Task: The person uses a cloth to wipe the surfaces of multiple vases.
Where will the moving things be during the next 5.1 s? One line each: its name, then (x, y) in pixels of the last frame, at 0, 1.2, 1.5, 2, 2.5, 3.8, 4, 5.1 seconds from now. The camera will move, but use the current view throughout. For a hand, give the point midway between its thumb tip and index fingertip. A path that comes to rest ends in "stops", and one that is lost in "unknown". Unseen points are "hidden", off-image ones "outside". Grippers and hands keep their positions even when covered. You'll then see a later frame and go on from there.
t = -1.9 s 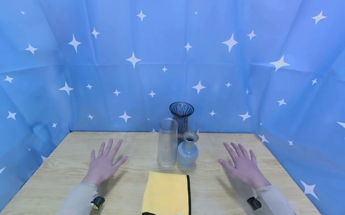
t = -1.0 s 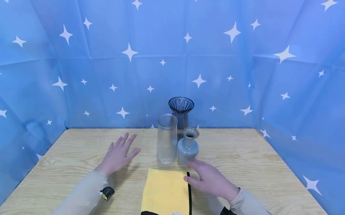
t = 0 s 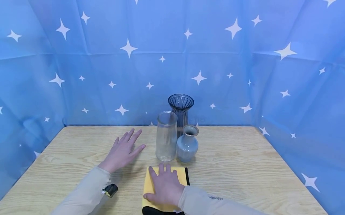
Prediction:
yellow cloth with black trim: (164, 190) (172, 187) (173, 189) (174, 183) (185, 179) (176, 159) (175, 158) (166, 161)
clear ribbed glass vase: (166, 137) (166, 137) (166, 137) (166, 137) (167, 137) (155, 147) (154, 148) (152, 148)
left hand: (146, 138) (145, 138) (147, 138) (151, 137) (167, 137) (160, 146) (158, 147) (157, 148)
right hand: (150, 182) (159, 185) (161, 177) (168, 166) (180, 159) (173, 137) (172, 134) (167, 135)

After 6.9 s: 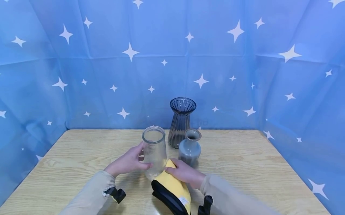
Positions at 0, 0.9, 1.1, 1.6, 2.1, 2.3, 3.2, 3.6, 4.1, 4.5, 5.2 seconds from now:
yellow cloth with black trim: (171, 188) (172, 165) (172, 165) (171, 179) (174, 185) (175, 186) (171, 173) (170, 162) (170, 171) (171, 182) (172, 187)
left hand: (158, 152) (159, 147) (161, 149) (158, 153) (157, 153) (156, 154) (155, 151) (155, 152) (151, 150) (154, 152) (154, 152)
right hand: (169, 165) (170, 139) (170, 138) (169, 151) (167, 161) (166, 165) (168, 146) (167, 137) (167, 144) (167, 155) (167, 169)

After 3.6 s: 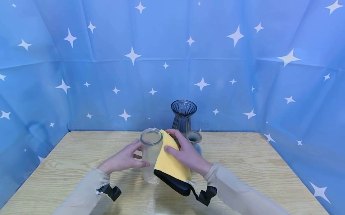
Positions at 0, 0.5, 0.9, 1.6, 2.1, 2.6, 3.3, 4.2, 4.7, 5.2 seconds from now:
yellow cloth with black trim: (171, 164) (171, 172) (171, 183) (173, 188) (173, 182) (172, 165) (173, 165) (173, 187) (174, 189) (175, 184)
right hand: (168, 139) (168, 145) (168, 157) (168, 171) (169, 154) (169, 140) (170, 140) (167, 166) (168, 173) (170, 160)

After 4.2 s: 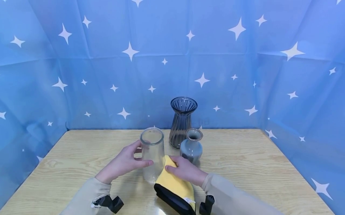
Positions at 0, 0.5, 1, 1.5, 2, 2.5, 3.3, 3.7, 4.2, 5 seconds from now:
yellow cloth with black trim: (174, 186) (175, 188) (176, 183) (173, 173) (173, 164) (173, 176) (175, 189) (175, 186) (173, 174) (173, 173)
right hand: (168, 165) (168, 171) (171, 158) (170, 145) (170, 136) (169, 149) (171, 170) (170, 164) (169, 145) (169, 145)

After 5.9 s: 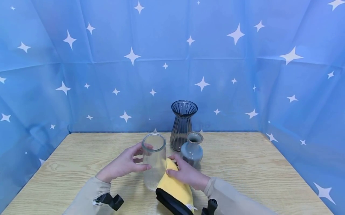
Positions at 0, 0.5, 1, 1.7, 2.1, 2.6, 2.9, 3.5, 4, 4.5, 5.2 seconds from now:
yellow cloth with black trim: (174, 189) (175, 191) (174, 189) (174, 173) (174, 167) (174, 173) (173, 182) (174, 189) (175, 190) (175, 185) (173, 168)
left hand: (157, 157) (155, 157) (153, 161) (155, 160) (155, 160) (155, 160) (155, 160) (154, 158) (149, 158) (152, 159) (154, 156)
right hand: (171, 166) (171, 174) (169, 168) (170, 147) (170, 141) (169, 145) (169, 155) (168, 167) (169, 170) (169, 159) (167, 141)

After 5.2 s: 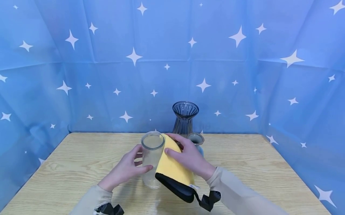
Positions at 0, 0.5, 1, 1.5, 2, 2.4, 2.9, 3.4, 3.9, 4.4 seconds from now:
yellow cloth with black trim: (174, 169) (173, 173) (177, 187) (176, 191) (178, 187) (175, 176) (176, 167) (176, 178) (178, 190) (177, 190)
right hand: (168, 142) (168, 146) (169, 162) (170, 175) (170, 166) (170, 150) (170, 141) (171, 151) (171, 170) (172, 172)

